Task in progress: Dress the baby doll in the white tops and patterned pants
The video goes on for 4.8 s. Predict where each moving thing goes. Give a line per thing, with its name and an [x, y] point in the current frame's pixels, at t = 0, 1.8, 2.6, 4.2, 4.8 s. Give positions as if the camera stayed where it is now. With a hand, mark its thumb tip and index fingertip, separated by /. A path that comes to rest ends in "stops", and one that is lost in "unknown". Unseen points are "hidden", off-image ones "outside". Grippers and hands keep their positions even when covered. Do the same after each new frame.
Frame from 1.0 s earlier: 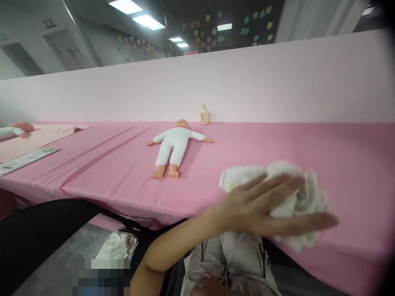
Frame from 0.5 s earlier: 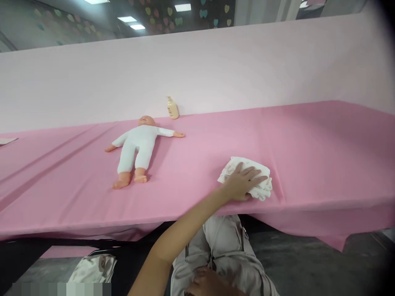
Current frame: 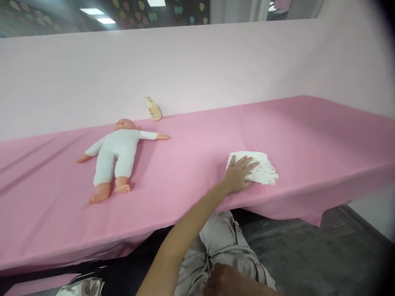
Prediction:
white baby top: [254, 167] [167, 114] [178, 140] [176, 139] [167, 135]
patterned baby pants: [262, 176] [249, 174] stops
left hand: [253, 181]/[258, 163] [148, 98]/[167, 102] [168, 105]/[178, 117] [136, 122]/[135, 115] [45, 101]/[61, 96]
right hand: outside [171, 101]/[168, 107] [169, 108]/[171, 112] [202, 109]/[199, 106] [223, 94]/[223, 84]

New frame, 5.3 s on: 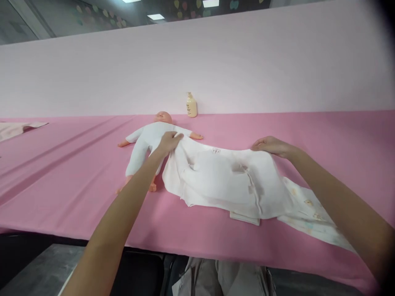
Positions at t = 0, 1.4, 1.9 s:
white baby top: [223, 181] [215, 157] [215, 158]
left hand: [183, 135]/[181, 139] [185, 166]/[187, 165] [178, 175]/[180, 176]
right hand: [251, 149]/[251, 149] [251, 158]/[247, 160] [259, 172]/[258, 175]

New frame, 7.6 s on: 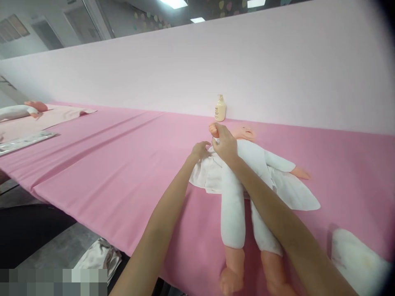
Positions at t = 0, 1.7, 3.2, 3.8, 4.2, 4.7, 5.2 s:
baby doll: [248, 164] [243, 175] [243, 175] [243, 175] [243, 175] [243, 175] [246, 176]
white baby top: [211, 174] [213, 167] [210, 165] [212, 164] [215, 165] [215, 161] [224, 177]
left hand: [211, 154]/[210, 144] [222, 148]/[213, 150] [218, 144]/[215, 135] [215, 142]/[213, 151] [220, 148]/[219, 150] [238, 181]/[240, 175] [238, 155]/[254, 139]

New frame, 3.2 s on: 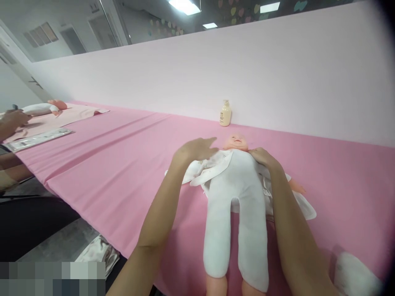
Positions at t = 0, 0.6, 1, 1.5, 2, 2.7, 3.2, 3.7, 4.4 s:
baby doll: [236, 183] [236, 183] [236, 183] [236, 183] [243, 187] [242, 190] [243, 190] [236, 191] [230, 192]
white baby top: [210, 170] [211, 170] [215, 171] [214, 168] [222, 185] [222, 185] [223, 175] [223, 168] [223, 169]
left hand: [218, 150]/[217, 141] [217, 147]/[215, 156] [221, 153]/[221, 155] [237, 189]/[239, 184] [237, 164]/[255, 148] [270, 169]/[262, 151] [267, 168]/[275, 162] [267, 163]/[267, 150] [267, 160]/[268, 156]
right hand: [247, 153]/[249, 159] [246, 152]/[248, 158] [245, 152]/[250, 158] [248, 157]/[250, 162] [262, 160]/[266, 163] [271, 143]/[265, 144] unknown

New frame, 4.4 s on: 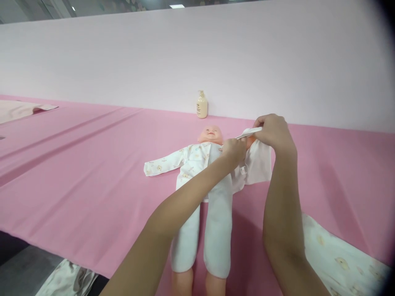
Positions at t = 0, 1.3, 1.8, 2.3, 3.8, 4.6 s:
white baby top: [199, 162] [203, 171] [211, 169] [213, 174] [216, 175] [222, 171]
left hand: [241, 149]/[242, 145] [208, 153]/[205, 141] [209, 163]/[207, 154] [199, 171]/[194, 158] [214, 186]/[210, 163] [217, 155]/[213, 157]
right hand: [256, 138]/[253, 134] [227, 136]/[223, 135] [195, 143]/[194, 141] [197, 170]/[193, 160] [213, 156]/[212, 144] [216, 170]/[218, 168]

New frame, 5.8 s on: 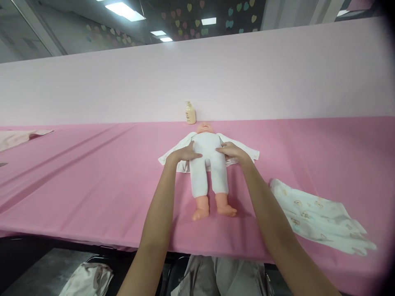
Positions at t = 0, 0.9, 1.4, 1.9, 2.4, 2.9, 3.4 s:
patterned baby pants: [316, 218] [302, 208] [287, 288] [249, 291] [277, 167] [278, 180] [312, 165]
left hand: [200, 156]/[195, 142] [258, 272]/[264, 236] outside/[254, 249] unknown
right hand: [216, 151]/[218, 148] [342, 252]/[338, 229] outside outside [389, 190]/[389, 170] unknown

